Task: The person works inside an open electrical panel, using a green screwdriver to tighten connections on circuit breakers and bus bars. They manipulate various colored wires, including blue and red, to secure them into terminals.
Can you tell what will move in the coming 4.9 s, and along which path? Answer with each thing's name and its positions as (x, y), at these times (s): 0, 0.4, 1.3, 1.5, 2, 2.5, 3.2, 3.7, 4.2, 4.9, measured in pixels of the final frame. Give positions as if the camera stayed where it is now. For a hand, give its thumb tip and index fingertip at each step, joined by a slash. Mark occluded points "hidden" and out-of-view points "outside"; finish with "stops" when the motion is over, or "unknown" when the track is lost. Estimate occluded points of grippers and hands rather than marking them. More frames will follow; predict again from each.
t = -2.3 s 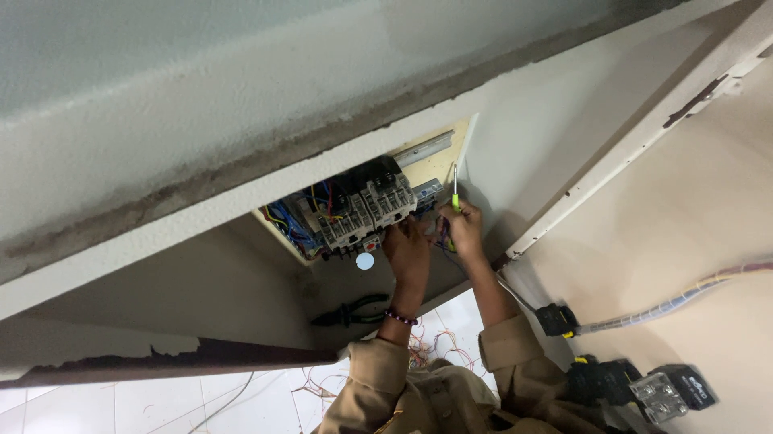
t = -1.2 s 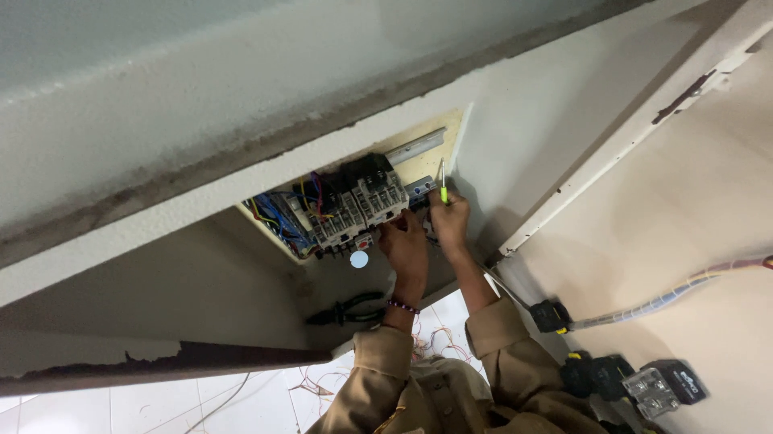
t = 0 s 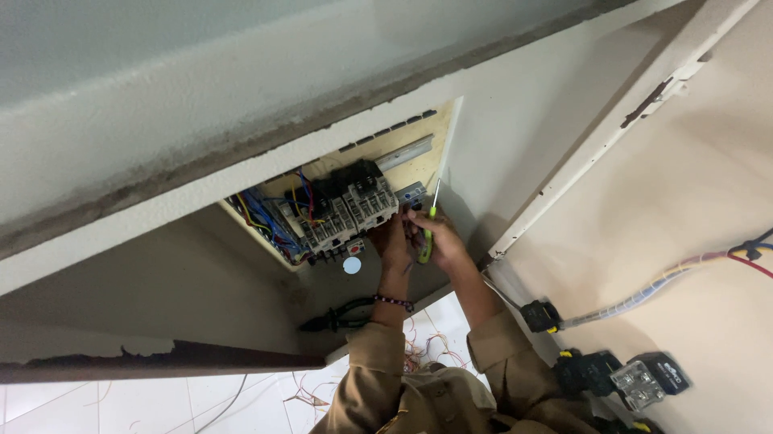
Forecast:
green screwdriver: (430, 224) (425, 222) (434, 224) (437, 220) (442, 207) (431, 204) (432, 226) (435, 220) (437, 214) (431, 218)
left hand: (397, 197)/(400, 207) (402, 202)/(403, 213) (395, 204)/(401, 215) (395, 213)/(397, 221) (395, 216)/(403, 222) (402, 207)/(402, 207) (393, 206)/(403, 214) (400, 208)/(406, 217) (403, 207)/(404, 213) (394, 209)/(404, 220)
right hand: (409, 212)/(410, 218) (401, 208)/(404, 214) (413, 217)/(413, 218) (407, 215)/(412, 216) (411, 202)/(414, 199) (415, 198)/(419, 206) (406, 210)/(410, 213) (410, 203)/(415, 210) stops

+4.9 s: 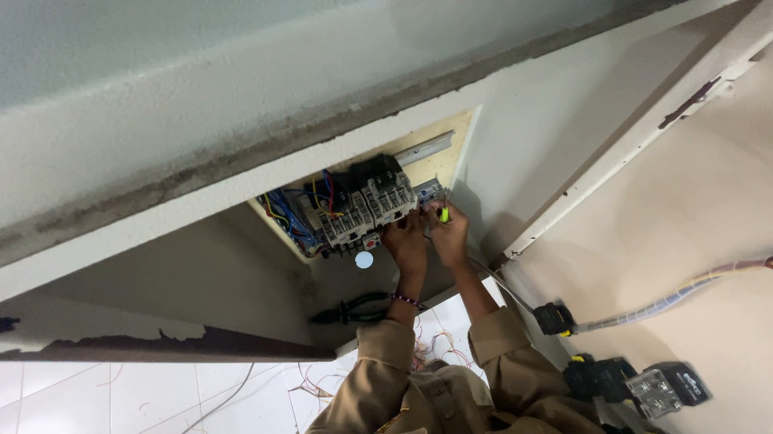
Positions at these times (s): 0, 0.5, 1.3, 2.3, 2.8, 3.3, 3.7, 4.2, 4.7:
green screwdriver: (444, 216) (450, 235) (450, 239) (440, 272) (440, 267) (445, 261) (436, 253) (436, 250) (438, 247)
gray cable with colored wire ends: (429, 237) (430, 238) (434, 234) (439, 247) (441, 247) stops
left hand: (407, 206)/(417, 218) (407, 216)/(401, 224) (416, 211)/(417, 214) (411, 220)/(421, 232) (410, 215)/(421, 231) (411, 218)/(421, 237) (410, 220)/(416, 231) (412, 217)/(413, 218) (417, 216)/(416, 214)
right hand: (428, 203)/(427, 207) (428, 213)/(424, 208) (428, 224)/(422, 224) (435, 256)/(431, 245) (436, 249)/(433, 240) (433, 256)/(440, 244) (434, 258)/(437, 231) (432, 254)/(439, 234) (435, 252)/(440, 239)

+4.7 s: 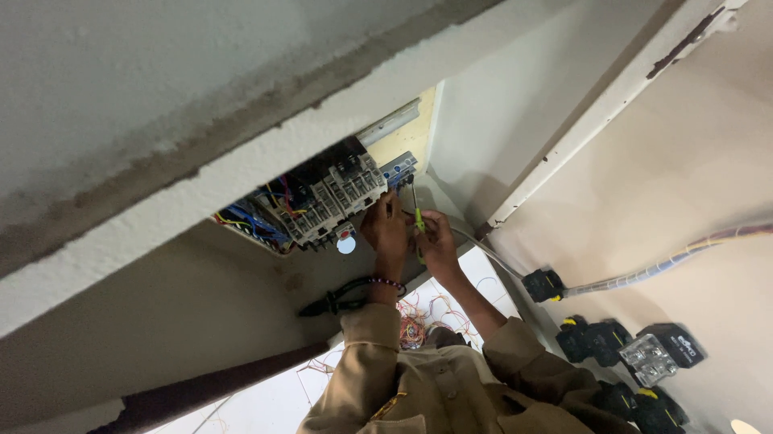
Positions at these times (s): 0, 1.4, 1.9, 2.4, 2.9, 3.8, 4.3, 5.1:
gray cable with colored wire ends: (428, 222) (436, 217) (437, 216) (440, 215) (439, 218) (443, 216) (446, 215) (448, 208)

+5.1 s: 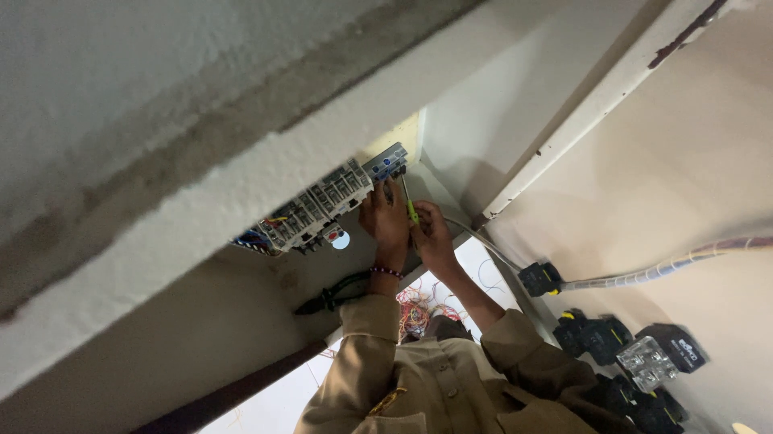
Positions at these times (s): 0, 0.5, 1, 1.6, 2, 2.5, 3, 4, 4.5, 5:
gray cable with colored wire ends: (435, 216) (443, 221) (460, 250) stops
left hand: (389, 179)/(386, 182) (394, 187)/(387, 183) (381, 268)/(382, 258) (372, 273)/(375, 264) (373, 271)/(376, 266) (376, 271)/(377, 264) (380, 274)/(380, 266) (387, 276)/(386, 269) (391, 278)/(392, 277) (405, 286)/(396, 289)
right hand: (411, 219)/(412, 205) (411, 218)/(411, 203) (411, 238)/(412, 214) (412, 235)/(410, 216) (409, 227)/(404, 212) (415, 216)/(416, 214) (412, 222)/(411, 221) (406, 216)/(406, 226) (409, 218)/(407, 211) (409, 218)/(403, 216)

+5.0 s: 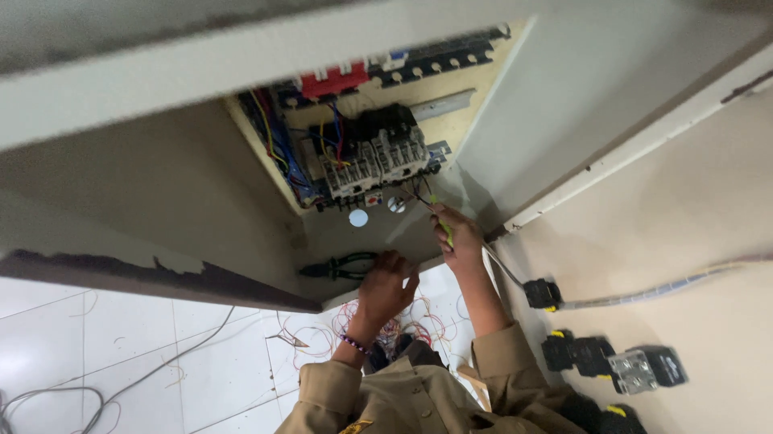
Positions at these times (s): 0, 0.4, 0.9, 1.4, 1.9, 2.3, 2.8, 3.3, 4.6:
green screwdriver: (440, 217) (442, 217) (440, 212) (437, 236) (459, 324) outside outside outside (411, 252)
left hand: (420, 270)/(409, 270) (420, 270)/(407, 272) (419, 271)/(409, 269) (416, 272)/(408, 275) (420, 287)/(419, 281) (374, 423)/(365, 429) outside outside (355, 196)/(327, 171)
right hand: (439, 209)/(433, 207) (441, 208)/(436, 207) (437, 215)/(437, 212) (436, 243)/(438, 232) (451, 333)/(457, 318) outside outside outside (413, 269)/(417, 238)

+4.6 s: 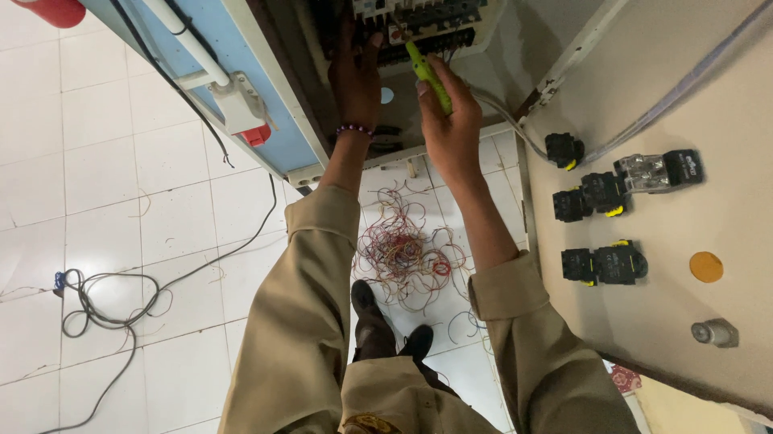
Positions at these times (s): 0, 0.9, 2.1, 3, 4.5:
green screwdriver: (423, 70) (403, 37) (418, 65) (417, 58) (403, 48)
left hand: (375, 37)/(349, 10) (376, 33)/(362, 13) (387, 36)/(372, 18) stops
right hand: (423, 88)/(431, 57) (416, 78)/(404, 28) (415, 77)/(420, 52) (410, 69)/(415, 52) (415, 62)/(396, 59)

